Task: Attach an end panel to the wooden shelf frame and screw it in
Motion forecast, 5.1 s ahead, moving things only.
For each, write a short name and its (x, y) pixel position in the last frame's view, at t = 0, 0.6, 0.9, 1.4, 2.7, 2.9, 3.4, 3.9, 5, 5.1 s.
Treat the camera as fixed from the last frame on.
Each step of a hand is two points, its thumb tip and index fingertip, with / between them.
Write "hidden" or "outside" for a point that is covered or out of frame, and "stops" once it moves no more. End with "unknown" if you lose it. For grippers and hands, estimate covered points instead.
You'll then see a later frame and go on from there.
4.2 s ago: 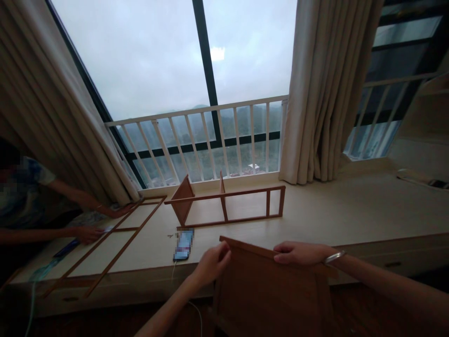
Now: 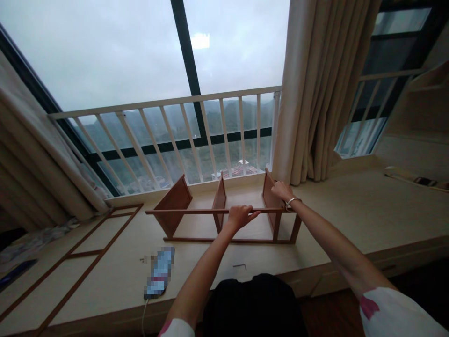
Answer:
left hand: (259, 213)/(250, 214) (259, 213)/(249, 214) (259, 213)/(249, 214) (259, 214)/(249, 214) (259, 214)/(250, 214) (259, 215)/(250, 215) (258, 218)/(251, 213) (182, 257)/(184, 256) (147, 271)/(152, 267) (146, 271)/(151, 268)

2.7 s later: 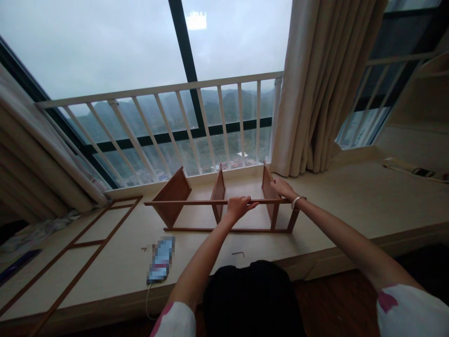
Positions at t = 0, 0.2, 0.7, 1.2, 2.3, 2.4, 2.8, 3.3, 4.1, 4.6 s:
small metal screw: hidden hidden hidden hidden hidden hidden (144, 258) (142, 261) (215, 239) (278, 208)
left hand: (257, 204)/(247, 204) (257, 204)/(247, 205) (256, 207)/(248, 203) (180, 245)/(182, 245) (147, 259)/(152, 255) (147, 259)/(152, 256) (144, 263)/(147, 259) (143, 264)/(146, 262) (211, 250)/(219, 243) (279, 214)/(280, 215)

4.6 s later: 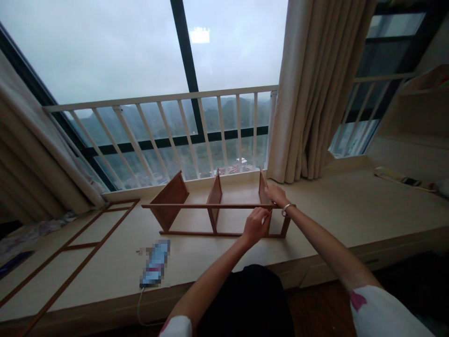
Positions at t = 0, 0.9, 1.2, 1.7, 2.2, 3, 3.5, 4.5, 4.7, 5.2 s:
small metal screw: (269, 212) (275, 207) (275, 207) (276, 206) (276, 207) (275, 207) (276, 207) (277, 206) (278, 206) (274, 207)
left hand: (269, 217)/(270, 218) (276, 214)/(278, 215) (276, 213)/(278, 213) (276, 211)/(278, 211) (278, 211)/(279, 212) (276, 211)/(277, 212) (276, 211)/(278, 212) (278, 212)/(280, 212) (279, 213)/(283, 209) (272, 213)/(277, 210)

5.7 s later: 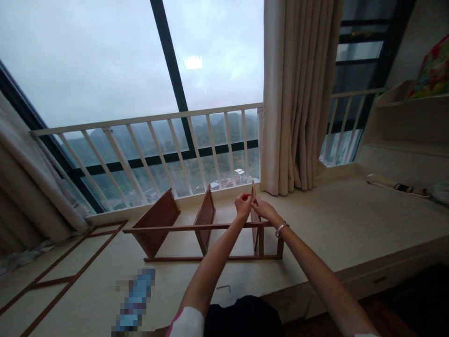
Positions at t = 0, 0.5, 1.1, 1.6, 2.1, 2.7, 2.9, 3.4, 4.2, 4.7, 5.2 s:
small metal screw: (250, 198) (252, 199) (250, 198) (250, 198) (252, 202) (253, 202) (254, 200) (255, 199) (255, 199) (258, 199) (268, 223)
right hand: (252, 204)/(256, 203) (253, 203)/(255, 200) (255, 203)/(255, 200) (252, 203)/(253, 201) (251, 202)/(253, 203) (253, 201)/(254, 203) (253, 201)/(254, 202) (256, 200)/(255, 202) (256, 200)/(256, 201) (259, 199)/(260, 202) (270, 232)/(267, 226)

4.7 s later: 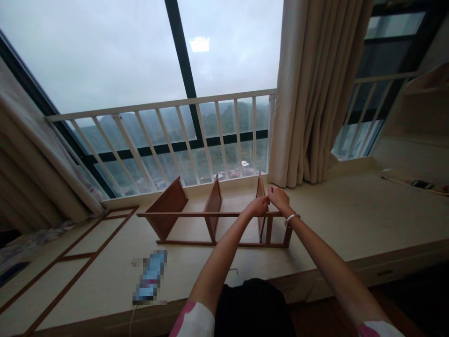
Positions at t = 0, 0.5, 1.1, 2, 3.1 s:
small metal screw: (269, 189) (281, 212) (274, 252) (271, 248) (270, 246)
right hand: (270, 189)/(271, 192) (284, 220)/(280, 215) (276, 257)/(278, 256) (273, 252)/(274, 250) (274, 248)/(272, 245)

